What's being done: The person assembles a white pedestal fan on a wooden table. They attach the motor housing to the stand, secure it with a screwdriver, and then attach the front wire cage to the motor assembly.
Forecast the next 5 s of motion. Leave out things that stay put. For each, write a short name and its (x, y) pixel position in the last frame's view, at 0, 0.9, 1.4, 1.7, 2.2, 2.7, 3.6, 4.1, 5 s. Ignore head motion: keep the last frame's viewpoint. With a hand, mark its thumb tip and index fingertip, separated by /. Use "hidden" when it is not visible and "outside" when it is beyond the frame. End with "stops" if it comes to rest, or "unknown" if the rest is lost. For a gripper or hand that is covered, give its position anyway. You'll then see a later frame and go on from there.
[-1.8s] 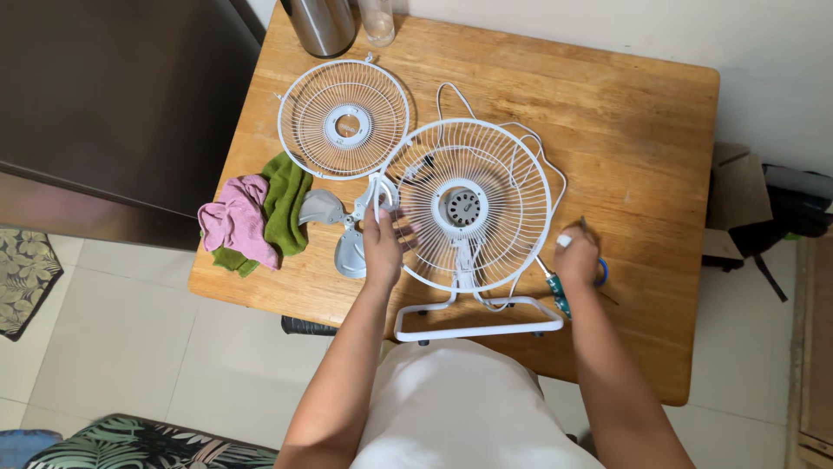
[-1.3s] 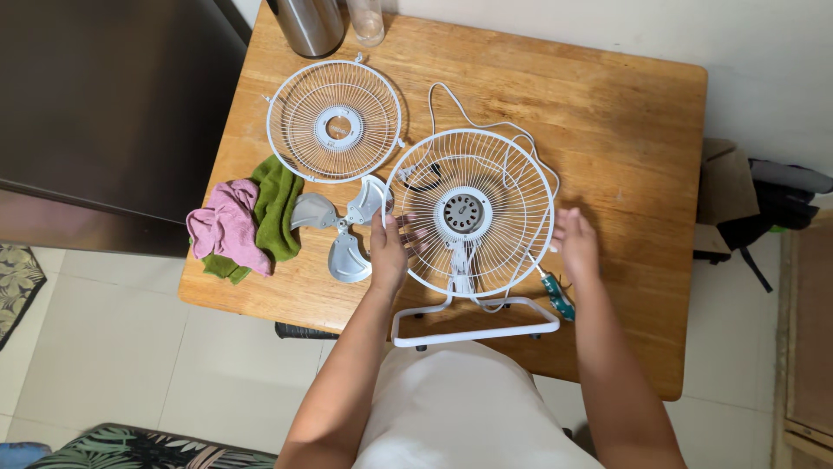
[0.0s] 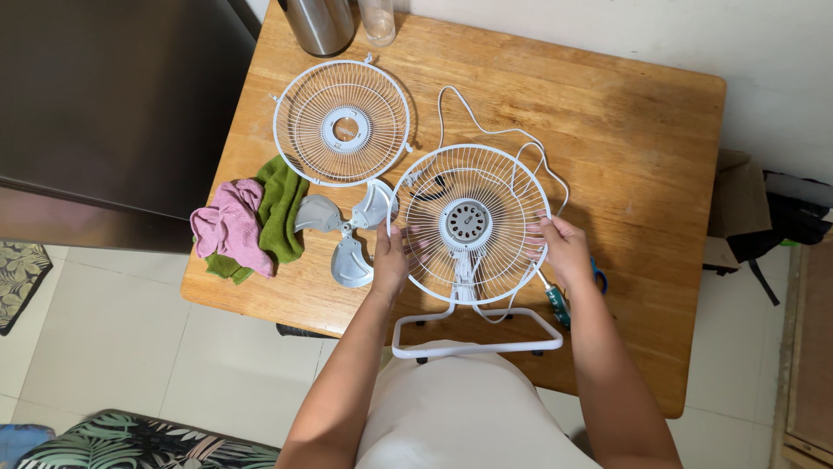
teal-handled screwdriver: (554, 300) (554, 300) (554, 300) (554, 300) (554, 300) (569, 306) (595, 255) (546, 214) (492, 200)
small metal screw: hidden hidden hidden hidden hidden (360, 239) (469, 205) (460, 194) (444, 211)
left hand: (394, 227)/(394, 214) (392, 225)/(393, 212) (355, 216)/(355, 205) (354, 251)/(343, 238) (380, 243)/(379, 242) (373, 228)/(368, 225) (480, 211)/(482, 206) (469, 199)/(472, 192) (441, 214)/(440, 210)
right hand: (544, 221)/(534, 215) (542, 222)/(532, 214) (543, 214)/(562, 193) (413, 257)/(410, 244) (402, 261)/(399, 252) (571, 293)/(576, 285) (599, 266)/(611, 258) (545, 222)/(553, 204) (484, 208)/(494, 184)

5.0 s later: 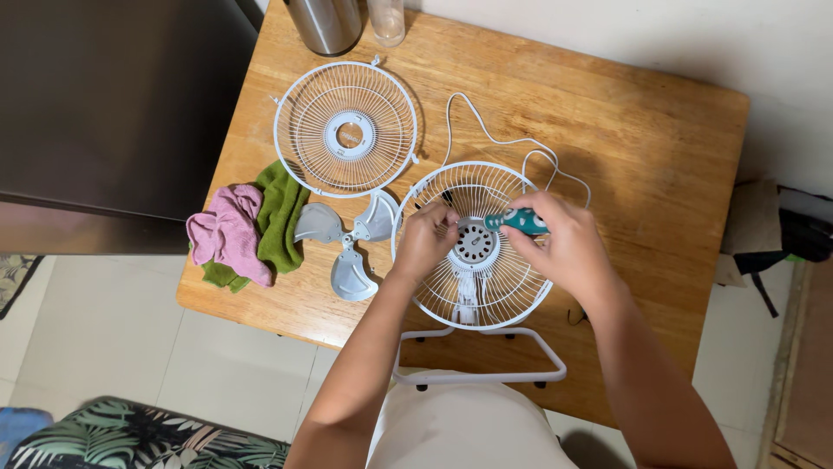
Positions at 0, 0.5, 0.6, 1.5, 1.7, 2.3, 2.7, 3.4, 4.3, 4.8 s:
teal-handled screwdriver: (512, 221) (492, 223) (484, 220) (469, 215) (468, 215) (467, 223) (463, 229) hidden (473, 230) (473, 238)
left hand: (454, 226)/(453, 221) (456, 231)/(454, 225) (456, 233)/(456, 224) (456, 229)/(457, 226) (456, 229)/(459, 223) (451, 230)/(456, 223) (466, 232)/(462, 224) (471, 237)/(468, 224) (480, 248)/(471, 215) (480, 244)/(472, 214)
right hand: (503, 230)/(514, 205) (485, 233)/(494, 210) (475, 232)/(482, 207) (463, 226)/(470, 206) (461, 226)/(468, 207) (464, 236)/(476, 212) (471, 240)/(466, 216) (466, 237)/(473, 222) (461, 239)/(472, 220) (466, 252)/(468, 222)

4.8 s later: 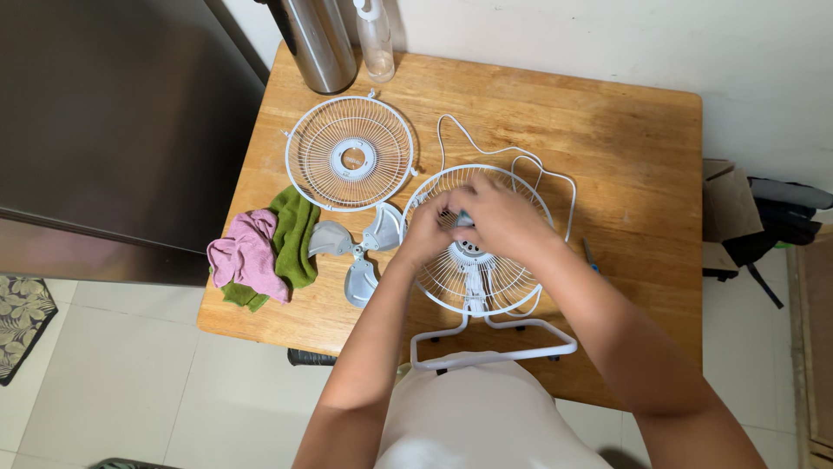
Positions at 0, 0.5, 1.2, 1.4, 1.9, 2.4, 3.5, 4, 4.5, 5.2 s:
teal-handled screwdriver: (463, 218) (461, 222) (461, 216) (466, 220) (463, 214) (463, 216) hidden hidden (453, 228) (531, 208)
left hand: (471, 232)/(462, 206) (470, 234)/(467, 207) (471, 240)/(468, 206) (472, 233)/(463, 209) (472, 233)/(466, 201) (467, 250)/(457, 240) (497, 278)/(488, 250) (500, 269)/(494, 247) (384, 268)/(385, 266) (400, 228)/(399, 224)
right hand: (458, 232)/(458, 205) (469, 231)/(459, 217) (459, 231)/(453, 210) (473, 233)/(458, 207) (462, 229)/(459, 203) (466, 219)/(464, 205) (452, 224)/(472, 208) (459, 218)/(477, 204) (464, 227)/(474, 225) (543, 214)/(547, 205)

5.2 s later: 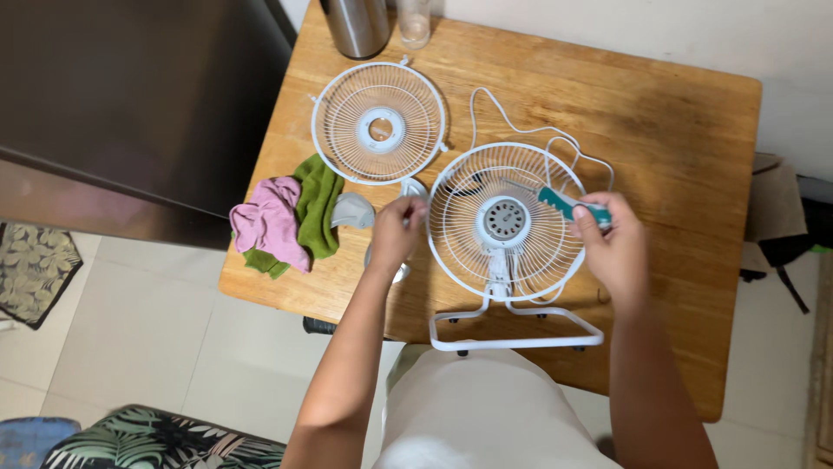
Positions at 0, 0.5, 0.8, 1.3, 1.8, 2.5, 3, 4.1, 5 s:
teal-handled screwdriver: (562, 203) (604, 212) (606, 211) (605, 204) (607, 203) (559, 192) (551, 192) (542, 205) (535, 202)
small metal screw: (407, 220) (515, 201) (520, 204) (518, 201) (500, 208) hidden hidden hidden hidden
left hand: (420, 214)/(419, 209) (514, 208)/(513, 201) (519, 210)/(518, 203) (516, 203)/(515, 197) (528, 214)/(528, 205) (519, 222)/(522, 214) (513, 209)/(511, 207) (523, 239)/(522, 200) (535, 217)/(525, 199)
right hand: (574, 211)/(579, 201) (628, 222)/(634, 211) (629, 219)/(635, 207) (630, 211)/(633, 199) (630, 207)/(634, 195) (560, 187)/(567, 178) (549, 188)/(557, 180) (554, 205)/(542, 182) (535, 208)/(540, 190)

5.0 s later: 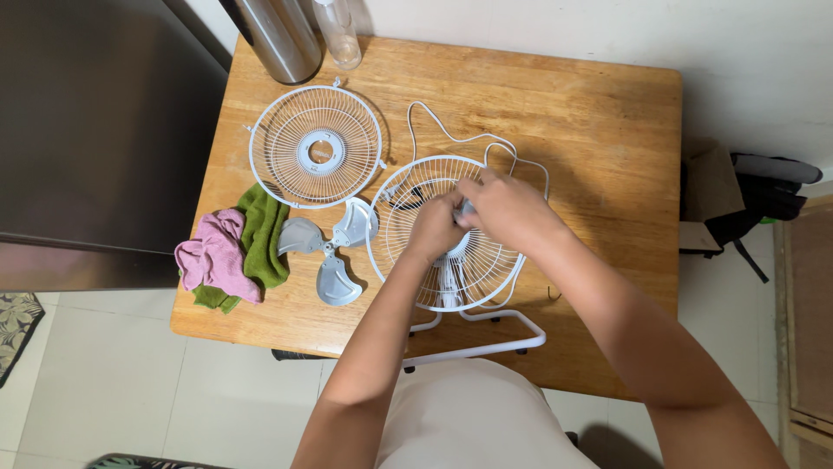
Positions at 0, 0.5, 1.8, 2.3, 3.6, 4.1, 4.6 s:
right hand: (466, 215)/(469, 197) (479, 219)/(461, 202) (476, 225)/(464, 208) (483, 219)/(468, 207) (474, 226)/(466, 205) (481, 223)/(467, 214) (486, 217)/(465, 205)

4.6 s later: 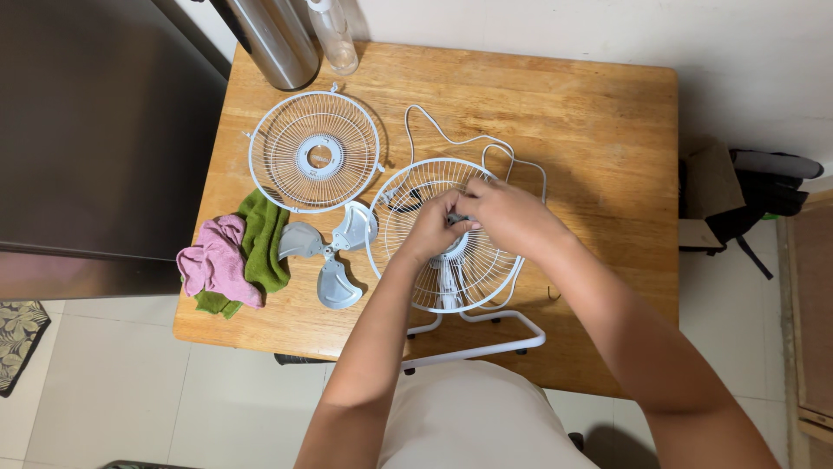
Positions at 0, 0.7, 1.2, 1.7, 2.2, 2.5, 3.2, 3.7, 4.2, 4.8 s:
left hand: (479, 226)/(465, 212) (462, 255)/(452, 222) (462, 254)/(453, 220) (462, 255)/(453, 220) (461, 254)/(453, 220) (461, 255)/(452, 221) (461, 255)/(453, 220) (461, 255)/(453, 221) (461, 254)/(453, 222) (409, 233)/(404, 212)
right hand: (480, 219)/(459, 207) (484, 221)/(474, 205) (488, 226)/(466, 204) (488, 223)/(464, 203) (472, 225)/(470, 192) (461, 222)/(466, 208) (462, 222)/(469, 204) (472, 220)/(468, 210) (465, 222)/(468, 207) (457, 222)/(460, 201)

